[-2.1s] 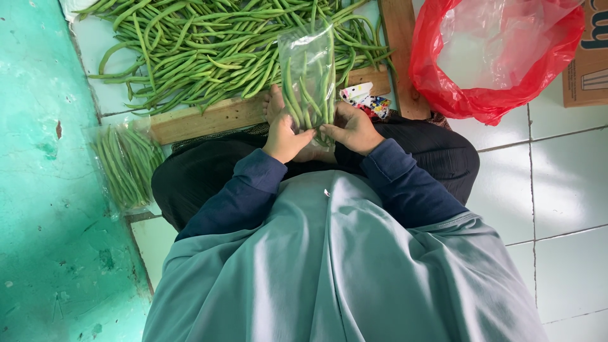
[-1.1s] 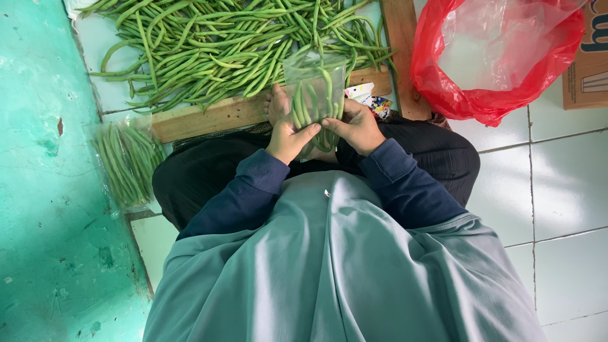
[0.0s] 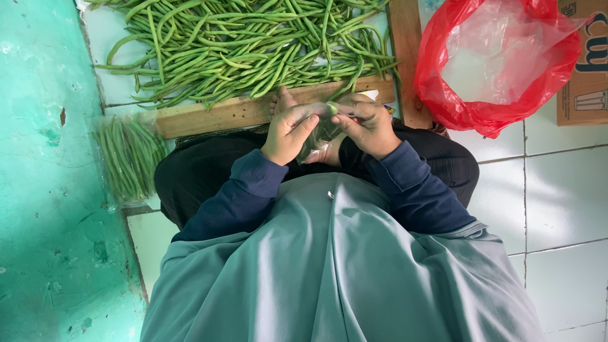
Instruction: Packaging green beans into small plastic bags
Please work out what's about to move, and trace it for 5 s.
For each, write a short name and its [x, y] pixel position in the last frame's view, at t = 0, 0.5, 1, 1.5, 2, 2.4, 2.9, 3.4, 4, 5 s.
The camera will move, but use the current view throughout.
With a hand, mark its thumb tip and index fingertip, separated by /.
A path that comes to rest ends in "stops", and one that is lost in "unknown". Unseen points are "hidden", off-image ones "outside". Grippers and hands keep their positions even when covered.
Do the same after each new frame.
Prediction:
clear bag filled with green beans: [321, 123] [308, 128] [304, 122] [312, 130] [303, 135] [269, 145] [210, 159] [130, 168] [100, 164] [146, 159]
left hand: [315, 119]/[323, 105] [305, 111]/[317, 98] [320, 120]/[320, 103] [320, 126]/[321, 120] [314, 129]/[317, 124] [293, 133]/[292, 128] [239, 145]/[234, 137] [192, 170]/[177, 157] [142, 199]/[134, 200] [191, 212]/[183, 212]
right hand: [331, 118]/[333, 111] [327, 117]/[327, 108] [324, 113]/[329, 111] [323, 128]/[325, 126] [322, 133]/[320, 127] [298, 138]/[299, 128] [245, 144]/[241, 138] [161, 146]/[153, 136] [116, 130]/[106, 124] [162, 131]/[149, 124]

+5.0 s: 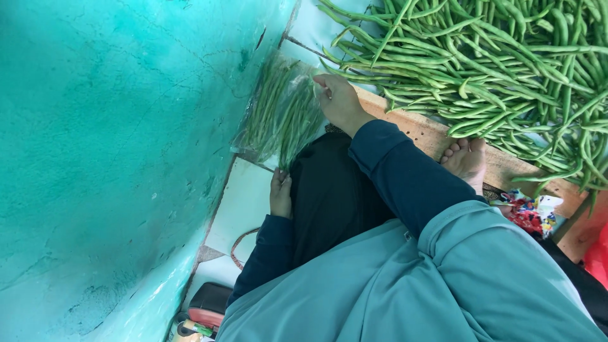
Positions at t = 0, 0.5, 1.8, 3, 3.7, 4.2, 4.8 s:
left hand: [287, 178]/[276, 169] [283, 185]/[270, 178] [457, 223]/[474, 210] [491, 200]/[491, 181] [490, 205]/[518, 196] [488, 200]/[514, 195] outside
right hand: [322, 93]/[315, 78] [344, 126]/[343, 107] [523, 207]/[528, 197] [515, 197]/[511, 183] outside outside outside

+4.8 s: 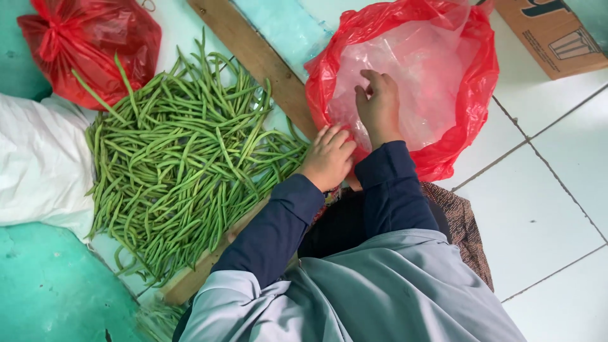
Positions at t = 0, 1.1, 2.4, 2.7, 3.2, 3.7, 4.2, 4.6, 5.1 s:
small clear plastic bag: hidden [385, 169] [298, 263] [318, 246] [345, 189] [376, 140] [538, 223] [354, 238] [259, 341]
small clear plastic bag: hidden hidden [294, 263] [301, 247] [296, 226] [296, 229] [370, 127] [378, 115] [378, 115]
left hand: [351, 159]/[354, 146] [288, 258]/[288, 246] [280, 278]/[284, 274] [285, 270]/[290, 265] [280, 260]/[286, 254] [283, 245]/[288, 240] [350, 154]/[333, 121] [319, 261]/[310, 233] [247, 337]/[250, 332]
right hand: [360, 88]/[362, 72] [385, 166]/[367, 172] [307, 226]/[301, 222] [344, 197]/[331, 192] [367, 149]/[372, 148] [439, 125]/[443, 124] [599, 248]/outside [376, 258]/[377, 253] outside/[267, 336]

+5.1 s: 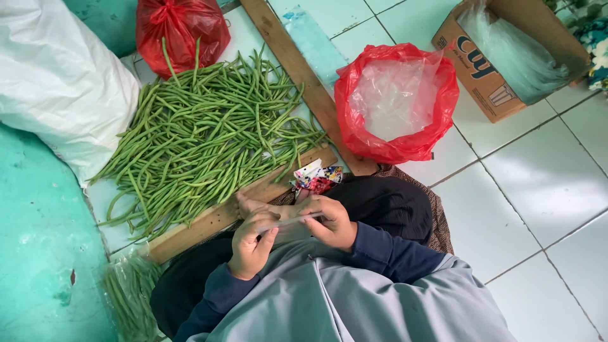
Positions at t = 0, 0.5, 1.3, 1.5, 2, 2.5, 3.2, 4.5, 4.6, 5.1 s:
small clear plastic bag: [290, 226] [275, 242] [299, 222] [304, 212] [281, 204] [283, 203] [271, 200] [276, 195] [269, 190] [274, 204]
left hand: [276, 227]/[279, 224] [266, 238]/[265, 235] [274, 235]/[272, 234] [260, 232]/[259, 231] [232, 223]/[230, 227] [268, 232]/[265, 230] [272, 235]/[268, 236] [273, 226]/[270, 226] [269, 228]/[267, 228] [264, 228]/[263, 225]
right hand: [304, 218]/[301, 215] [294, 232]/[290, 231] [326, 194]/[324, 194] [344, 177]/[344, 176] [324, 171]/[334, 155] [267, 251]/[267, 234] [273, 242]/[274, 232] [278, 244]/[272, 236] [276, 240]/[268, 233] [289, 221]/[290, 216]

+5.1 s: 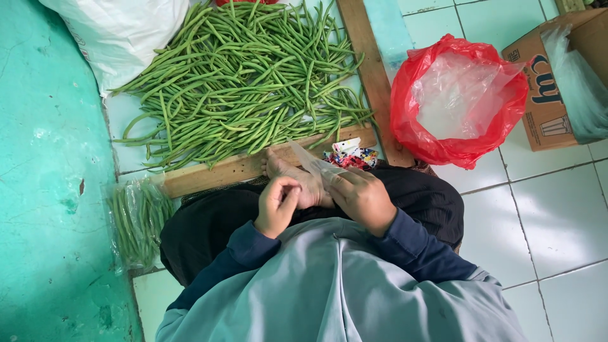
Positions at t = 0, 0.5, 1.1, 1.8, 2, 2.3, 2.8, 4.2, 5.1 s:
small clear plastic bag: [316, 165] [329, 162] [305, 159] [272, 184] [274, 181] [271, 183] [267, 193] [236, 160] [270, 192]
green bean: hidden hidden hidden hidden hidden hidden hidden [313, 138] [272, 192]
left hand: [297, 187]/[297, 184] [271, 167]/[277, 152] [257, 166]/[257, 171] [308, 200]/[314, 194] [315, 203]/[311, 198] [305, 202]/[299, 201] [256, 200]/[265, 188] [216, 169]/[223, 148] [254, 193]/[267, 176]
right hand: [327, 187]/[329, 182] [370, 182]/[377, 157] [352, 165]/[353, 149] [308, 200]/[307, 184] [303, 203]/[304, 186] [300, 206]/[297, 189] [286, 198]/[290, 196] [309, 125]/[305, 119] [284, 198]/[282, 185]

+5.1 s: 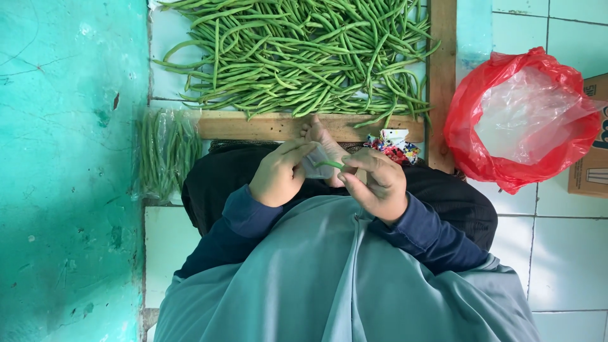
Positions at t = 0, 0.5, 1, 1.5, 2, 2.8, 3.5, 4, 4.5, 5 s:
small clear plastic bag: [316, 161] [308, 157] [297, 146] [309, 151] [311, 155] [298, 164] [287, 154] [294, 149] [334, 132] [347, 145]
green bean: [330, 164] hidden hidden hidden [311, 151] hidden hidden hidden hidden hidden
green bean: hidden hidden [348, 80] [353, 97] [410, 125] hidden hidden hidden hidden hidden
green bean: hidden hidden hidden hidden hidden hidden [317, 104] [328, 102] [409, 112] [398, 155]
left hand: [300, 158]/[318, 144] [289, 151]/[311, 135] [280, 144]/[298, 128] [293, 146]/[312, 132] [291, 148]/[309, 132] [277, 158]/[300, 142] [266, 154]/[283, 136] [274, 144]/[289, 127] [316, 123]/[338, 106] [332, 132]/[349, 115]
right hand: [340, 174]/[343, 161] [362, 118]/[361, 110] [338, 87]/[337, 87] [351, 101]/[348, 91] [450, 129]/[448, 123] [384, 130]/[383, 123] [319, 112]/[321, 111] [328, 101]/[330, 99] [449, 116]/[444, 112] [433, 161]/[428, 154]

